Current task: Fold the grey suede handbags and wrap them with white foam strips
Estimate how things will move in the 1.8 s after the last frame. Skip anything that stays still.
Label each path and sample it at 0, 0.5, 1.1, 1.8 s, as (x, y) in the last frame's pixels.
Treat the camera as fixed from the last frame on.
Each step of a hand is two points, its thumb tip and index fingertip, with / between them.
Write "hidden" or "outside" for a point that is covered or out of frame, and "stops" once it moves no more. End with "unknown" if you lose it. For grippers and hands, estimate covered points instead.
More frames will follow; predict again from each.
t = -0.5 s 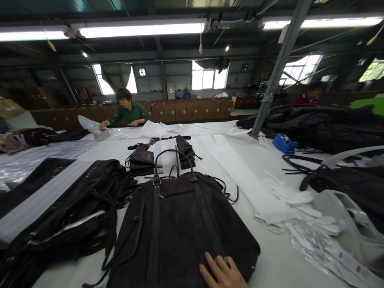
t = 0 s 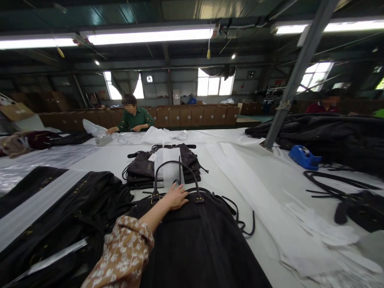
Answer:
grey suede handbag: (192, 244) (186, 241) (182, 248) (180, 233)
left hand: (187, 200)/(187, 196) (185, 228)/(187, 206) (186, 238)/(181, 217) (154, 191)/(157, 189)

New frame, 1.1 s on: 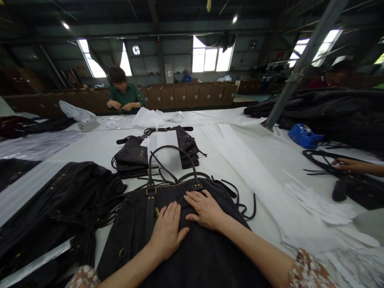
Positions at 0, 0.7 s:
grey suede handbag: (183, 238) (179, 223)
left hand: (186, 228)/(181, 206) (148, 180)/(152, 178)
right hand: (186, 217)/(183, 198) (175, 176)/(177, 178)

